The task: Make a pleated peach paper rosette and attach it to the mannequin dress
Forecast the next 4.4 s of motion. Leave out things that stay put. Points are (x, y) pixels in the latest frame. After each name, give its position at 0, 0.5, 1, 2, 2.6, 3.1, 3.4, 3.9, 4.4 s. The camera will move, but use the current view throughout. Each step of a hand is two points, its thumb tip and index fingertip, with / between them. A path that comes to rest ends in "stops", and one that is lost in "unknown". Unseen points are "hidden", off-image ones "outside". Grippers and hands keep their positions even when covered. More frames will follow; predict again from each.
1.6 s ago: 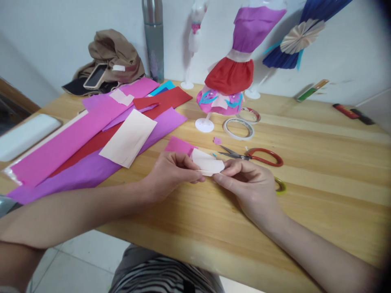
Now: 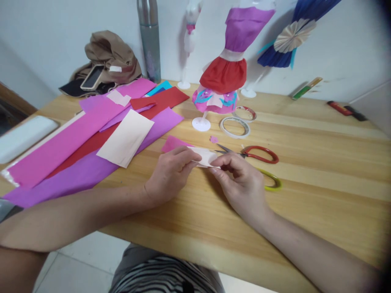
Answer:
left hand: (195, 159)/(201, 163) (192, 160)/(197, 164) (197, 167)/(201, 157) (194, 167)/(195, 167) (198, 169)/(197, 168) (201, 170)/(197, 170) (200, 170)/(196, 170) (199, 169)/(195, 169) (195, 163)/(201, 162)

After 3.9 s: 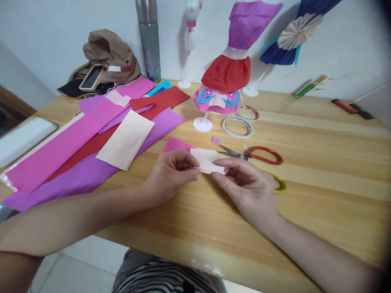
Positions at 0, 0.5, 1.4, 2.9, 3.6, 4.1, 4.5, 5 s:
left hand: (201, 172)/(198, 172) (197, 166)/(203, 164) (196, 162)/(200, 167) (196, 164)/(203, 164) (196, 164)/(200, 167) (197, 167)/(200, 159) (208, 172)/(204, 173) (194, 161)/(192, 165)
right hand: (214, 172)/(214, 168) (214, 170)/(212, 169) (214, 166)/(216, 171) (217, 170)/(212, 164) (213, 169)/(215, 172) (216, 171)/(215, 176) (211, 176)/(208, 180) (216, 174)/(214, 177)

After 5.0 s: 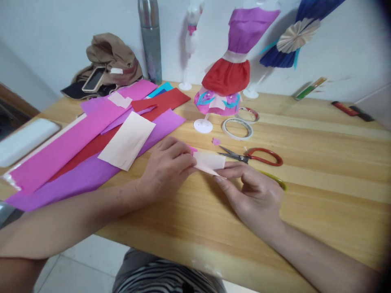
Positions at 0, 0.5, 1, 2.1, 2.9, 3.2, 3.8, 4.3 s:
small pleated peach paper: (208, 163) (209, 164) (208, 165) (210, 174) (210, 169) (208, 165) stops
left hand: (195, 162)/(192, 165) (202, 192)/(205, 155) (205, 176)/(203, 167) (205, 180)/(203, 183) (206, 178)/(202, 179) (199, 171)/(198, 174) (200, 172)/(200, 174) (203, 171)/(200, 171)
right hand: (216, 175)/(214, 177) (218, 173)/(216, 176) (216, 174)/(215, 176) (206, 183)/(205, 181) (208, 177)/(214, 183) (210, 175)/(212, 173) (212, 172)/(217, 175) (212, 172)/(220, 176)

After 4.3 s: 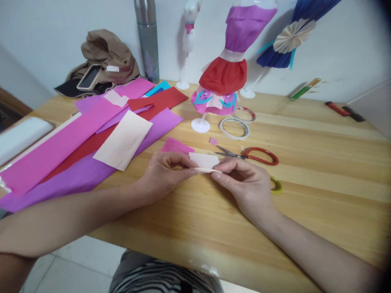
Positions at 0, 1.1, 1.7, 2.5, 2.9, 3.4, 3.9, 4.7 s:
left hand: (200, 170)/(197, 171) (196, 168)/(198, 168) (192, 165)/(199, 165) (200, 169)/(193, 169) (198, 168)/(199, 165) (191, 164)/(201, 162) (191, 163)/(198, 166) (192, 166)/(194, 167)
right hand: (209, 172)/(217, 176) (211, 171)/(214, 169) (215, 168)/(209, 164) (209, 171)/(216, 173) (210, 171)/(214, 171) (211, 170)/(206, 164) (209, 170)/(209, 172) (208, 169)/(211, 171)

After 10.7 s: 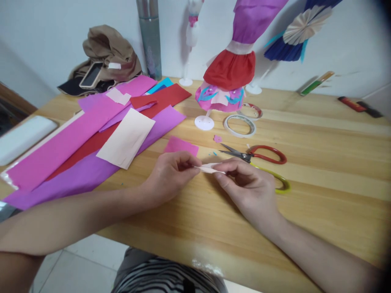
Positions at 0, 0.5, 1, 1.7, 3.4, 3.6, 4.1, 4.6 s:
small pleated peach paper: (209, 168) (212, 170) (206, 173) (206, 178) (189, 151) (191, 155) (195, 165) (193, 168)
scissors with red and yellow handles: (248, 158) (248, 158) (248, 158) (248, 158) (240, 156) (238, 165) (235, 176) (235, 177)
left hand: (199, 168)/(201, 170) (204, 173)/(204, 177) (201, 174)/(202, 169) (205, 179)/(201, 182) (191, 156)/(186, 162) (191, 161)/(187, 165) (189, 167)/(189, 174) (190, 171)/(189, 178)
right hand: (213, 171)/(213, 173) (214, 171)/(212, 163) (211, 173)/(219, 180) (207, 180)/(207, 174) (248, 162)/(240, 147) (249, 195)/(226, 156) (236, 188)/(221, 170) (238, 185)/(223, 171)

